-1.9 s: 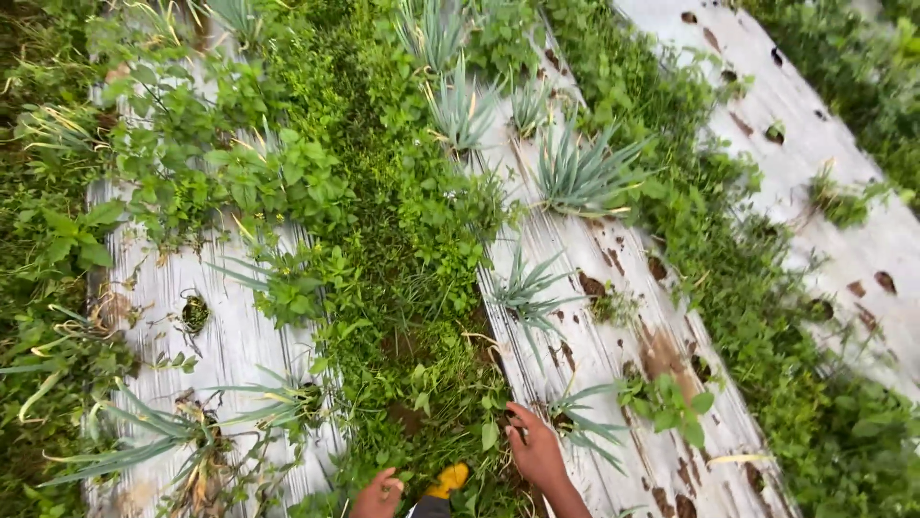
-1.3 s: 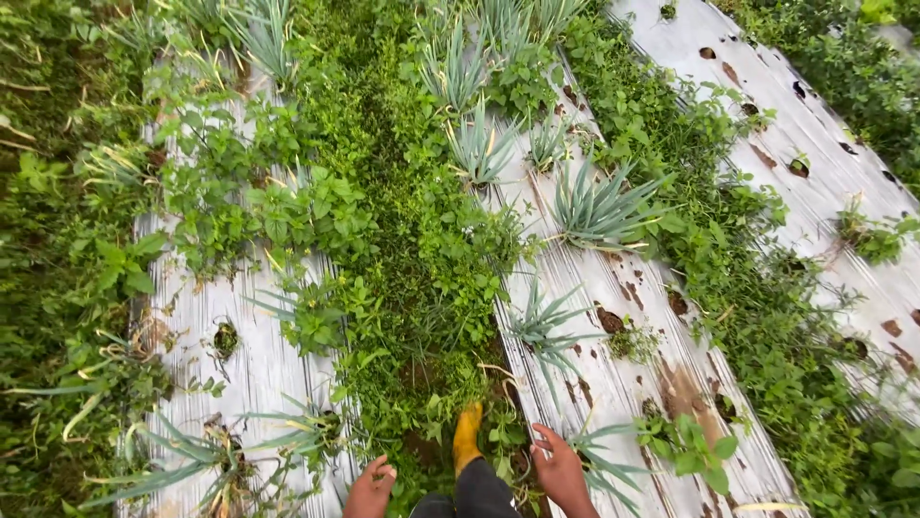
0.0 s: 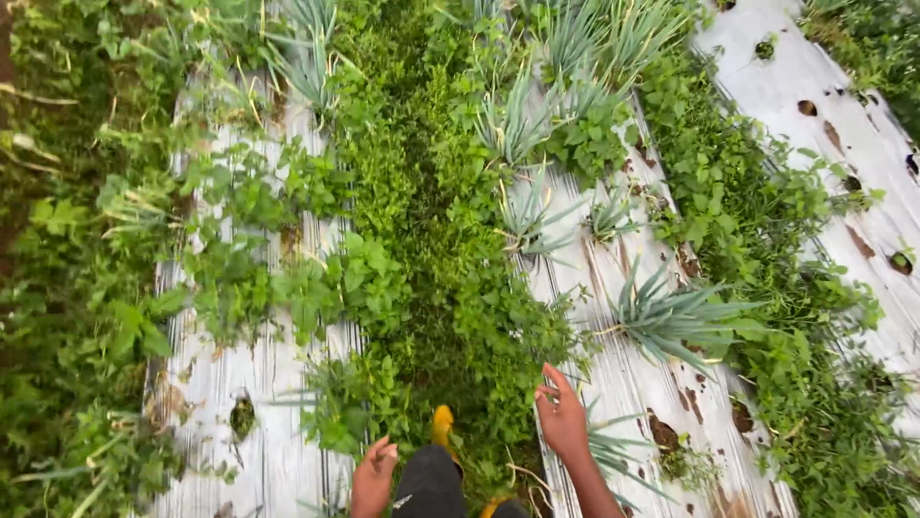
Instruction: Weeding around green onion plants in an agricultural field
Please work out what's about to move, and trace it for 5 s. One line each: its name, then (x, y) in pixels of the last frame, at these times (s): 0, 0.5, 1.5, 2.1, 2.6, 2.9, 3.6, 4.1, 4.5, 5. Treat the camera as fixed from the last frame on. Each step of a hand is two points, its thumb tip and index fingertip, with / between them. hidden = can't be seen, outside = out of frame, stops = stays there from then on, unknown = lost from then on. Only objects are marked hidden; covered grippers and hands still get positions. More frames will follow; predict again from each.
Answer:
left hand: (392, 450)/(388, 437) (377, 351)/(375, 342) (425, 218)/(426, 209) (429, 184)/(436, 179) (454, 189)/(461, 183) (469, 215)/(474, 210) (472, 202)/(472, 197) (477, 202)/(475, 200) stops
right hand: (540, 393)/(546, 365) (566, 368)/(576, 348) (550, 298)/(556, 292) (492, 239)/(503, 242) (469, 254)/(495, 250) (492, 264)/(512, 263) (522, 306)/(537, 304) (500, 306)/(512, 309) (538, 332)/(535, 337) (552, 353)/(561, 365)

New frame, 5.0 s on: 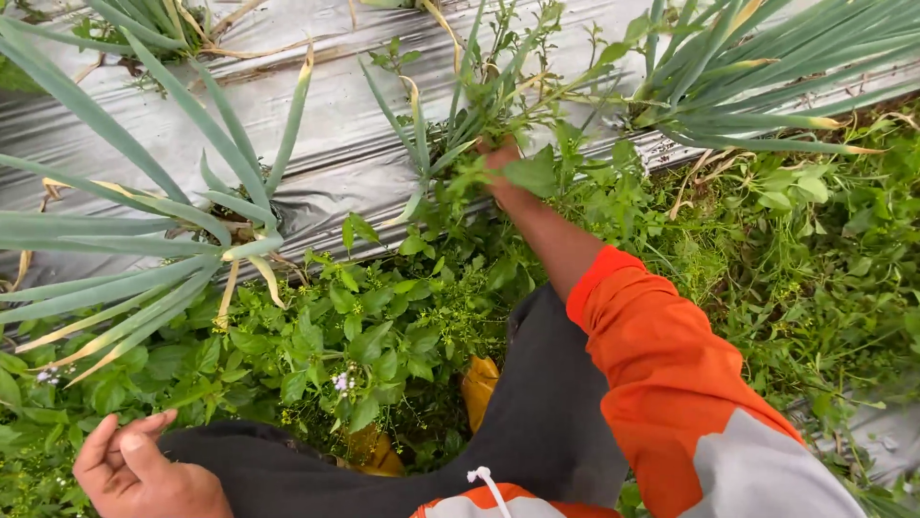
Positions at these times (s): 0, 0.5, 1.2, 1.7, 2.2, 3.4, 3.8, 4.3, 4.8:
left hand: (124, 435)/(113, 421) (132, 446)/(114, 434) (137, 450)/(114, 436) (123, 451)/(103, 439) (141, 454)/(118, 440) (247, 407)/(240, 392) (226, 405)/(222, 393) (205, 408)/(197, 394) (193, 412)/(188, 401)
right hand: (490, 149)/(505, 131) (473, 155)/(475, 139) (497, 152)/(488, 160) (526, 134)/(523, 144) (491, 169)/(493, 177) (470, 171)/(480, 173) (480, 170)/(487, 175) (459, 176)/(471, 162) (477, 185)/(491, 161)

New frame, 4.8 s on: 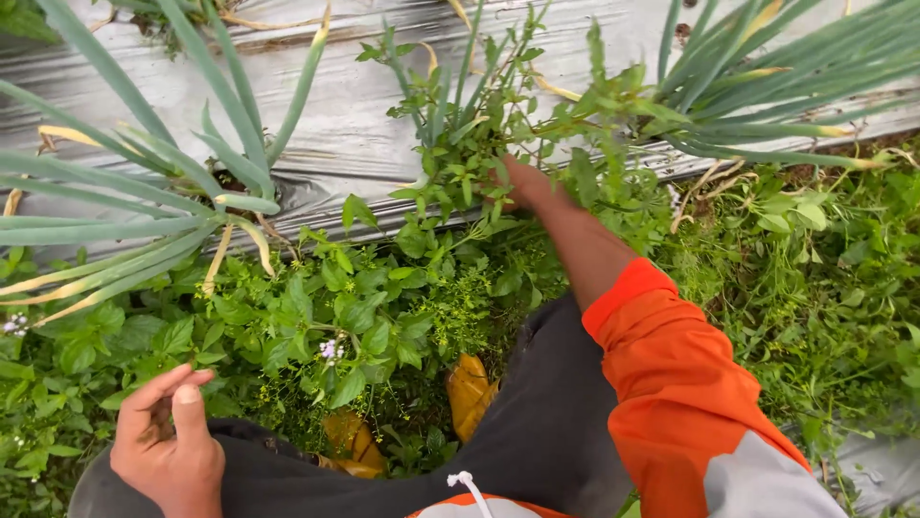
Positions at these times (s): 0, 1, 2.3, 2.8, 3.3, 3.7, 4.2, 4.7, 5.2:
thin weed with root clump: (515, 161) (522, 173) (680, 260) (717, 320) hidden hidden hidden hidden hidden
left hand: (185, 382)/(181, 371) (160, 386)/(160, 376) (183, 398)/(174, 384) (188, 402)/(179, 387) (190, 399)/(180, 381) (178, 403)/(171, 382) stops
right hand: (484, 186)/(500, 164) (531, 206)/(532, 196) (689, 264)/(697, 282) (729, 320)/(741, 316) (479, 339)/(465, 313) (499, 186)/(473, 147) (506, 178)/(503, 139) (472, 169)/(471, 168) (466, 150)/(470, 146)

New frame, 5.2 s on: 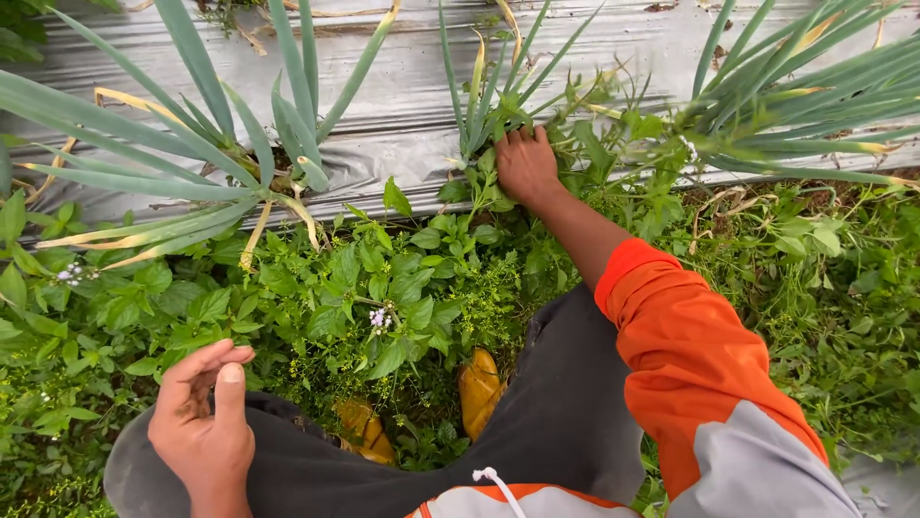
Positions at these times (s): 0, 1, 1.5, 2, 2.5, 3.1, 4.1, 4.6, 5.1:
tall narrow-leaved weed: (592, 129) (605, 154) (607, 157) (605, 148) (607, 153) (600, 140) (594, 141) (727, 126) (764, 351)
left hand: (231, 363)/(223, 345) (227, 359)/(221, 340) (220, 360)/(213, 343) (214, 355)/(208, 340) (216, 359)/(208, 345) (206, 370)/(197, 357) (190, 396)/(182, 379) (204, 406)/(196, 387) (213, 403)/(204, 384)
right hand: (504, 151)/(506, 148) (508, 163)/(513, 176) (511, 164)/(520, 179) (518, 166)/(525, 179) (526, 162)/(532, 177) (525, 154)/(520, 158) (517, 149)/(540, 165) (719, 127)/(717, 161) (765, 277)/(784, 263)

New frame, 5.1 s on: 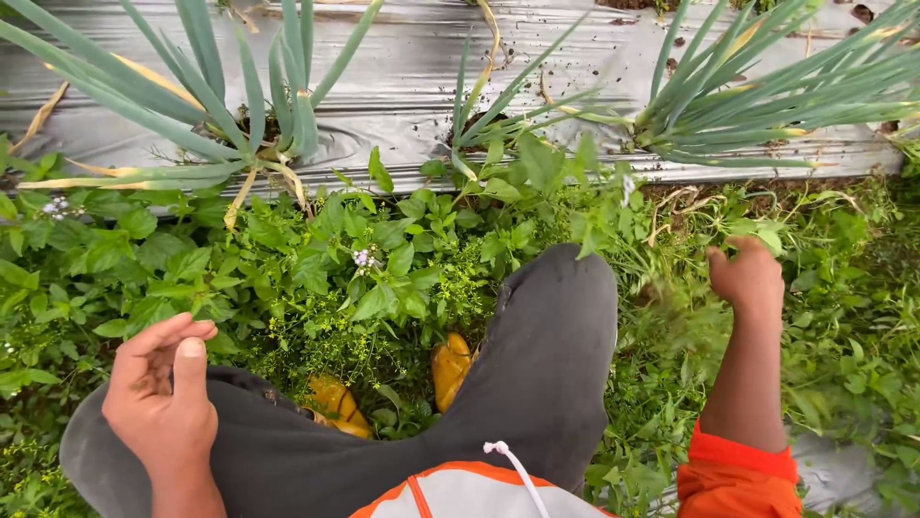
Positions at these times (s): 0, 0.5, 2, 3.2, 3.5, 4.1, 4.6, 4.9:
broad-leaved weed with pale flowers: (553, 187) (553, 187) (513, 258) hidden hidden hidden hidden hidden
leafy weed with purple flowers: (362, 262) (362, 262) (362, 262) (362, 262) (362, 262) (310, 321) (336, 358) (339, 345)
left hand: (191, 337)/(182, 320) (189, 333)/(177, 311) (210, 322)/(201, 307) (210, 320)/(204, 301) (214, 320)/(206, 301) (198, 339)/(192, 320) stops
right hand: (709, 251)/(725, 240) (448, 230)/(443, 190) (508, 242)/(493, 227) (494, 239)/(503, 220) (377, 276)/(383, 191) (347, 337)/(352, 322) (367, 347)/(359, 322) (355, 289)/(362, 253)

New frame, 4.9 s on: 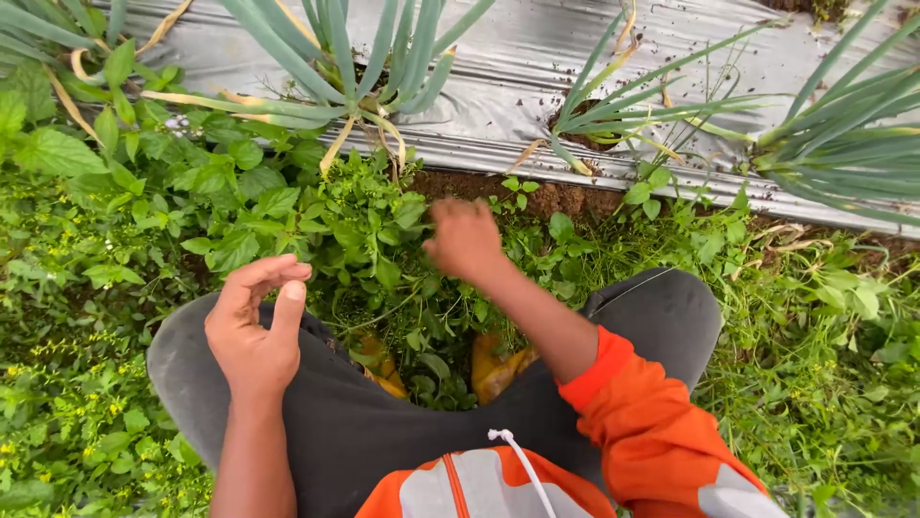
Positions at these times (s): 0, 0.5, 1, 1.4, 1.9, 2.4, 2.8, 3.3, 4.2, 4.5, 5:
bushy weed with tiny yellow buds: (362, 201) (362, 201) (362, 201) (362, 201) (334, 215) (348, 272) (374, 288) stops
dry onion leaf: hidden hidden hidden hidden (326, 170) (326, 170) (326, 170) (326, 170) (404, 212) (434, 243) (486, 223)
left hand: (291, 281)/(290, 260) (307, 282)/(304, 263) (313, 284)/(308, 266) (234, 233)/(243, 212) (168, 152)/(177, 138) (174, 150)/(184, 137) (179, 147)/(189, 137) (201, 142)/(214, 135) (179, 135)/(190, 127) (179, 137)/(191, 127) (229, 135)/(226, 118)
right hand: (424, 258)/(438, 224) (480, 267)/(499, 239) (476, 268)/(487, 247) (396, 265)/(414, 180) (364, 277)/(346, 233) (368, 300)/(363, 277) (364, 249)/(339, 222) (410, 215)/(417, 202) (438, 280)/(440, 287) (478, 277)/(479, 277) (384, 213)/(383, 190)

